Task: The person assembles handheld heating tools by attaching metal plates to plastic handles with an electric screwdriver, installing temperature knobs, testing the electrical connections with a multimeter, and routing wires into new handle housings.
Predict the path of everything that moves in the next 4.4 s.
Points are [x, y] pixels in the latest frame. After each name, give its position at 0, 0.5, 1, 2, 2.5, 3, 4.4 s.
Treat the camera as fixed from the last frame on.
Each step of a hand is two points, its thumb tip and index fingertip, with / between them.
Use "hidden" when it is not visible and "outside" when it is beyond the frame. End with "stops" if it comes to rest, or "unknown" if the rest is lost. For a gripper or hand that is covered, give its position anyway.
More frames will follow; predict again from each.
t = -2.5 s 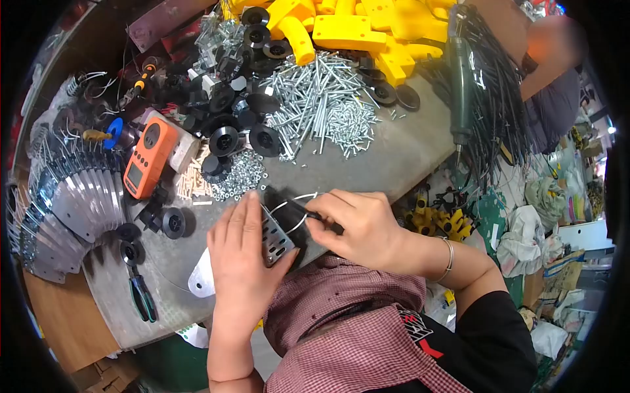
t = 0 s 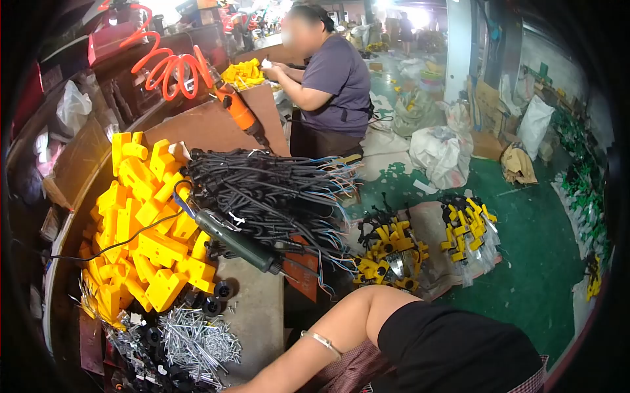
yellow plastic handle housing: hidden hidden [163, 383] outside outside outside hidden
yellow plastic handle housing: hidden hidden [240, 363] [138, 323] stops

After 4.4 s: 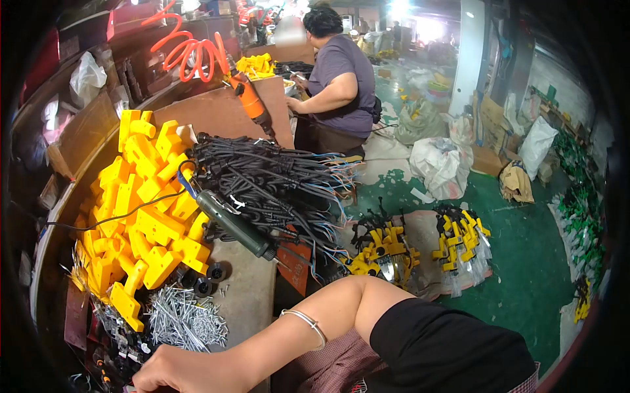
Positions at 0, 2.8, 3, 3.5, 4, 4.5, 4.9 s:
yellow plastic handle housing: hidden hidden [133, 370] outside [212, 391] [215, 392] outside

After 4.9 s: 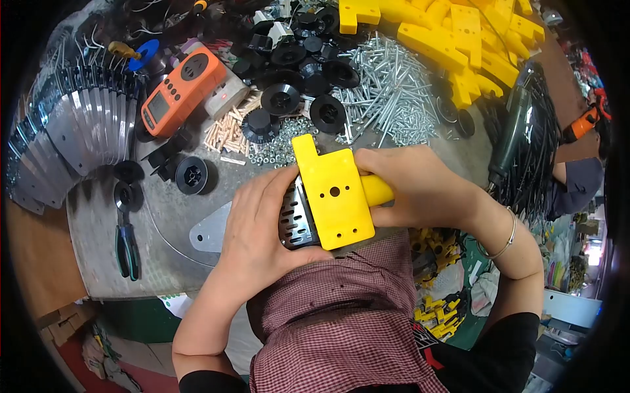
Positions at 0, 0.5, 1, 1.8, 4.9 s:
metal heating plate with perforated bracket: [290, 218] [295, 232] [293, 234] [293, 234] hidden
dark green electric screwdriver: hidden [513, 119] [519, 140] [435, 149] hidden
left hand: [328, 256]/[295, 170] [323, 254]/[300, 183] [321, 255]/[296, 185] [326, 256]/[303, 183] unknown
right hand: [369, 210]/[362, 174] [498, 138]/[519, 121] [518, 144]/[527, 128] [470, 119]/[455, 113] unknown

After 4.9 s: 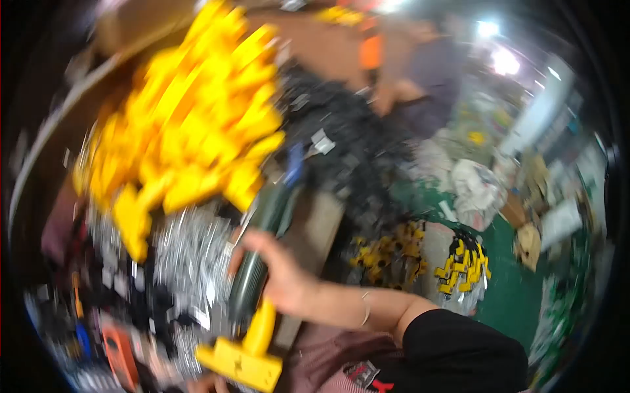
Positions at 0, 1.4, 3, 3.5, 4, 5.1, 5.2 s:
metal heating plate with perforated bracket: hidden [233, 388] [225, 389] [229, 388] [232, 388] outside outside
yellow plastic handle housing: hidden [244, 354] [247, 358] [245, 358] [244, 357] [224, 373] [222, 373]
dark green electric screwdriver: hidden [341, 229] [354, 251] [327, 215] [288, 163] stops

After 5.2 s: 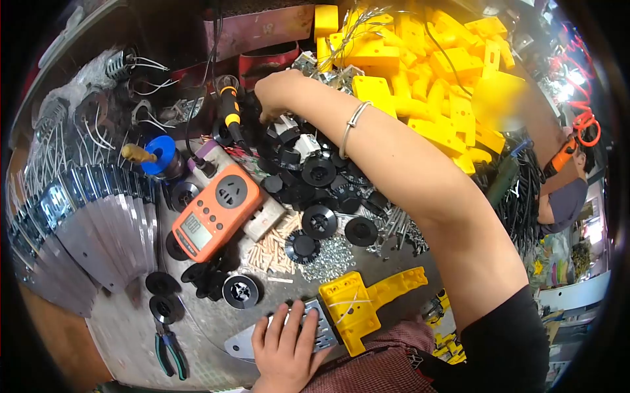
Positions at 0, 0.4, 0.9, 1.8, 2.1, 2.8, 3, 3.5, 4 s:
metal heating plate with perforated bracket: [293, 332] [293, 329] [295, 330] [292, 330] [294, 325] [297, 336] [261, 363] [261, 363] [272, 335]
indicator light with red wires: hidden [262, 85] [275, 90] [269, 113] [268, 118] [352, 286] [316, 360] [367, 366] [394, 281]
left hand: [329, 345]/[312, 313] [327, 344]/[310, 312] [329, 346]/[312, 315] [326, 346]/[310, 315] [326, 346]/[311, 315] [321, 353]/[302, 326] [326, 366]/[317, 336] [356, 368]/[357, 360] [356, 337]/[348, 326]
right hand: [268, 117]/[272, 104] [272, 101]/[281, 100] [270, 79]/[281, 84] [279, 112]/[274, 102] [280, 120]/[276, 117] [346, 262]/[328, 260] [377, 371]/[348, 379] [384, 366]/[389, 358] [376, 290]/[374, 283]

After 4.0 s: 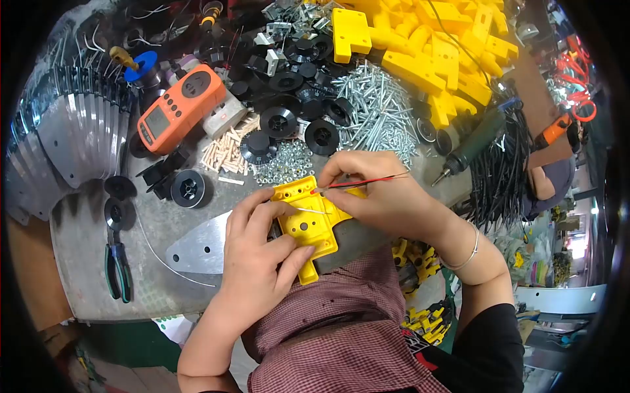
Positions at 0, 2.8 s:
metal heating plate with perforated bracket: [215, 246] [252, 253]
yellow plastic handle housing: [308, 221] [319, 267]
left hand: [306, 257]/[297, 239] [261, 269]/[230, 222]
right hand: [330, 192]/[328, 182] [288, 227]/[292, 215]

